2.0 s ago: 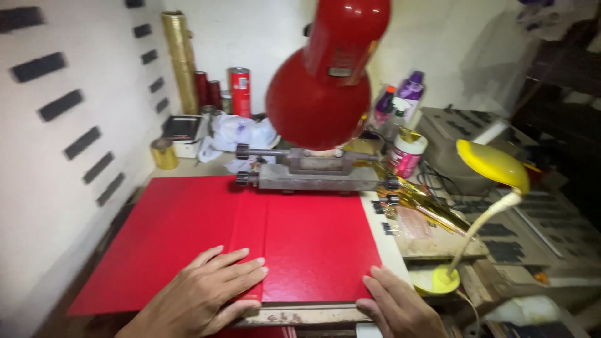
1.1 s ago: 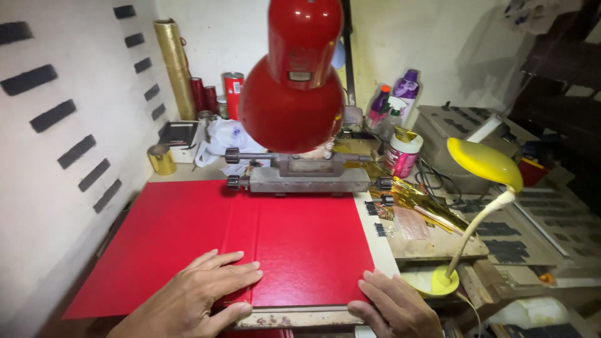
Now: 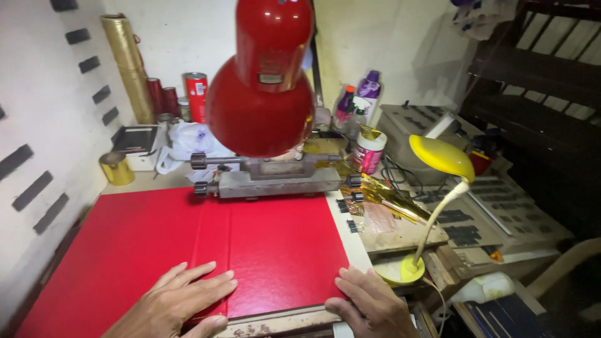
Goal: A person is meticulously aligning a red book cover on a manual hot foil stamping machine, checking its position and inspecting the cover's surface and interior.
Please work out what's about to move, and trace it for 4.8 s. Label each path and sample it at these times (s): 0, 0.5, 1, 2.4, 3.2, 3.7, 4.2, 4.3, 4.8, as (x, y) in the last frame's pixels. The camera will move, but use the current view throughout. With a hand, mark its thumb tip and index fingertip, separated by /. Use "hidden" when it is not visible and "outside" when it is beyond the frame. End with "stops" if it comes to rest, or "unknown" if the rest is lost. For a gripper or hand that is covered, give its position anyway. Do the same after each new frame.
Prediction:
left hand: (223, 320)/(237, 282) (221, 323)/(235, 281) (224, 321)/(235, 282) (224, 229)/(229, 211) (227, 227)/(228, 204) (227, 227)/(228, 204) (225, 225)/(228, 213) stops
right hand: (327, 305)/(337, 282) (325, 308)/(335, 282) (326, 302)/(336, 283) (333, 251)/(332, 229) (329, 207)/(324, 195) (331, 207)/(324, 195) (326, 213)/(322, 202) (325, 210)/(321, 198) (323, 209)/(320, 196)

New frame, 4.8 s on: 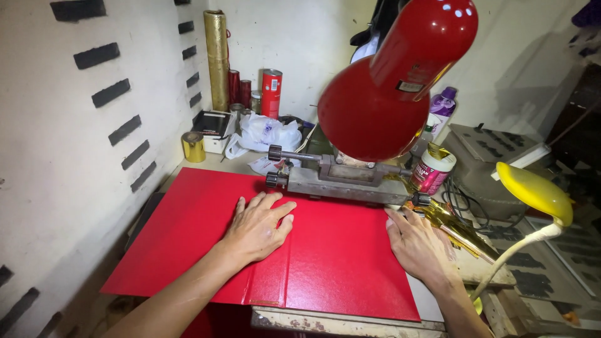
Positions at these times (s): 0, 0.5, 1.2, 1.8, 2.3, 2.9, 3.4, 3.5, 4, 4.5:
black binder clip: (404, 222) (404, 222) (404, 222) (404, 222) (404, 222) (404, 222) (408, 224) (409, 223) (409, 226) (416, 231)
left hand: (289, 220)/(294, 206) (290, 219)/(293, 201) (294, 224)/(293, 200) (293, 223)/(293, 199) (329, 236)/(296, 212) (404, 259)/(396, 232) (405, 260)/(402, 231) (407, 260)/(403, 231) (404, 260)/(398, 232) (400, 258)/(393, 231)
right hand: (390, 221)/(386, 207) (391, 222)/(386, 209) (413, 224)/(408, 210) (449, 221)/(425, 226) (419, 215)/(414, 220) (417, 217)/(417, 240) (417, 217)/(419, 240) (417, 215)/(421, 239) (422, 226)/(410, 246) (430, 234)/(416, 257)

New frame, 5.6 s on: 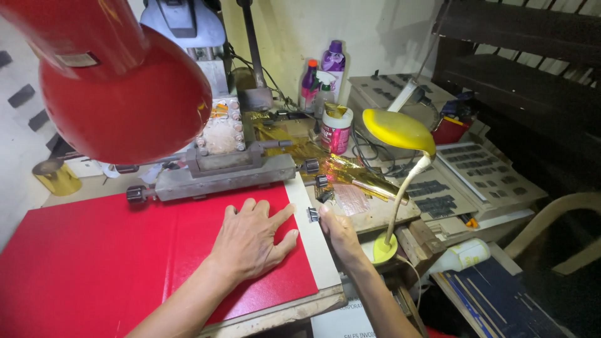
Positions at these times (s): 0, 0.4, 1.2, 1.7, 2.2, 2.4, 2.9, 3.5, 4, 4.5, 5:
black binder clip: (314, 215) (326, 213) hidden hidden hidden hidden hidden hidden hidden hidden hidden
right hand: (321, 208)/(327, 232) (325, 209)/(328, 233) (305, 204)/(305, 200) (307, 201)/(306, 200) (307, 199)/(305, 196) stops

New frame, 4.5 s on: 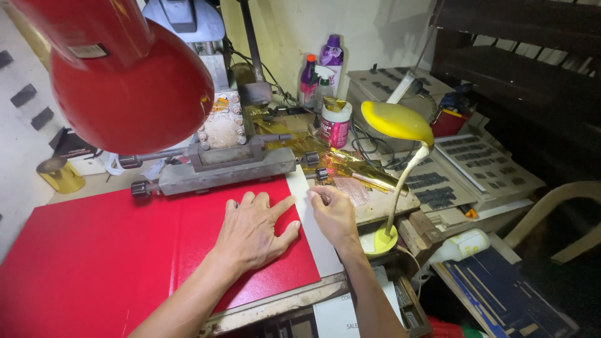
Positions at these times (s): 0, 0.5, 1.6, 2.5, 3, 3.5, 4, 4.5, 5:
white cardboard strip: (313, 225) (313, 224) (314, 226) (317, 243) (301, 214) (295, 204) (294, 207) (296, 217) (301, 218)
left hand: (295, 223)/(294, 204) (296, 224)/(294, 204) (309, 230)/(291, 201) (304, 253)/(282, 205) outside/(121, 280) (122, 308)/(130, 273) (121, 310)/(134, 274) (179, 316)/(181, 260) (197, 234)/(178, 199)
right hand: (311, 195)/(308, 191) (310, 191)/(309, 188) (294, 166)/(291, 161) (290, 216)/(290, 211) (285, 214)/(286, 205) (280, 215)/(284, 200) (283, 216)/(284, 201) (283, 216)/(286, 201) (289, 215)/(288, 202)

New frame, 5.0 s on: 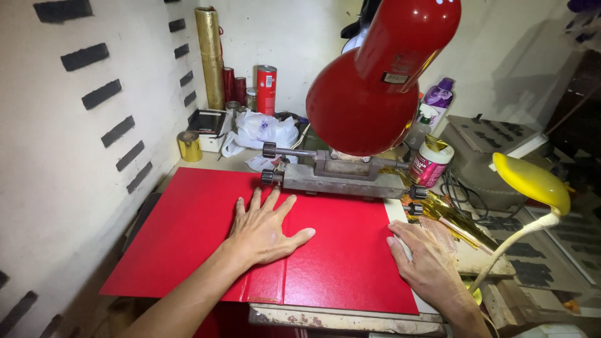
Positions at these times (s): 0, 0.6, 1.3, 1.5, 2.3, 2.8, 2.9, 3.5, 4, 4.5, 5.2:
black binder clip: hidden hidden hidden hidden (420, 224) (433, 218) (442, 216) (407, 244) (418, 236) (416, 226) (417, 225)
white cardboard strip: (405, 247) (405, 247) (420, 258) stops
left hand: (312, 231)/(293, 195) (317, 231)/(293, 193) (425, 299)/(401, 253) (424, 299)/(401, 251) (420, 302)/(401, 250) (418, 302)/(401, 250) (416, 303)/(399, 246) (412, 263)/(396, 246) (427, 265)/(401, 215) (422, 270)/(409, 247) (420, 267)/(402, 250)
right hand: (391, 240)/(387, 227) (391, 240)/(387, 225) (409, 238)/(398, 221) (425, 210)/(413, 206) (435, 225)/(430, 232) (439, 213)/(431, 226) (447, 218)/(441, 223) (419, 249)/(416, 254) (429, 239)/(429, 256) (426, 219)/(423, 239) (429, 219)/(421, 233)

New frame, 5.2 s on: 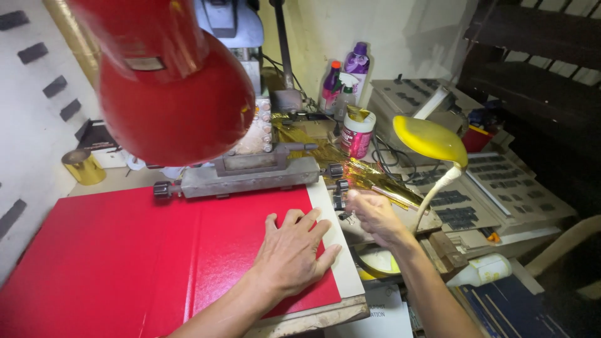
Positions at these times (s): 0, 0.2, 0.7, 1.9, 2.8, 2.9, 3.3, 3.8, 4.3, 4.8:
black binder clip: (340, 202) (357, 202) (352, 207) (331, 203) stops
black binder clip: (346, 216) (346, 216) (346, 216) (365, 214) (372, 229) (372, 228) (375, 221) (350, 230) (348, 235) (341, 248)
left hand: (339, 248)/(324, 232) (340, 250)/(321, 226) (347, 248)/(318, 209) (346, 250)/(329, 201) (361, 240)/(363, 219) (364, 237)/(364, 215) (337, 260)/(334, 231) (339, 271)/(337, 250) (336, 276)/(336, 254) (336, 293)/(322, 244)
right hand: (351, 192)/(348, 208) (370, 197)/(368, 217) (364, 198)/(364, 217) (347, 215)/(354, 218) (373, 230)/(369, 201) (378, 226)/(358, 213) (384, 221)/(389, 236) (354, 225)/(359, 235) (348, 225)/(354, 238) (323, 231)/(322, 213)

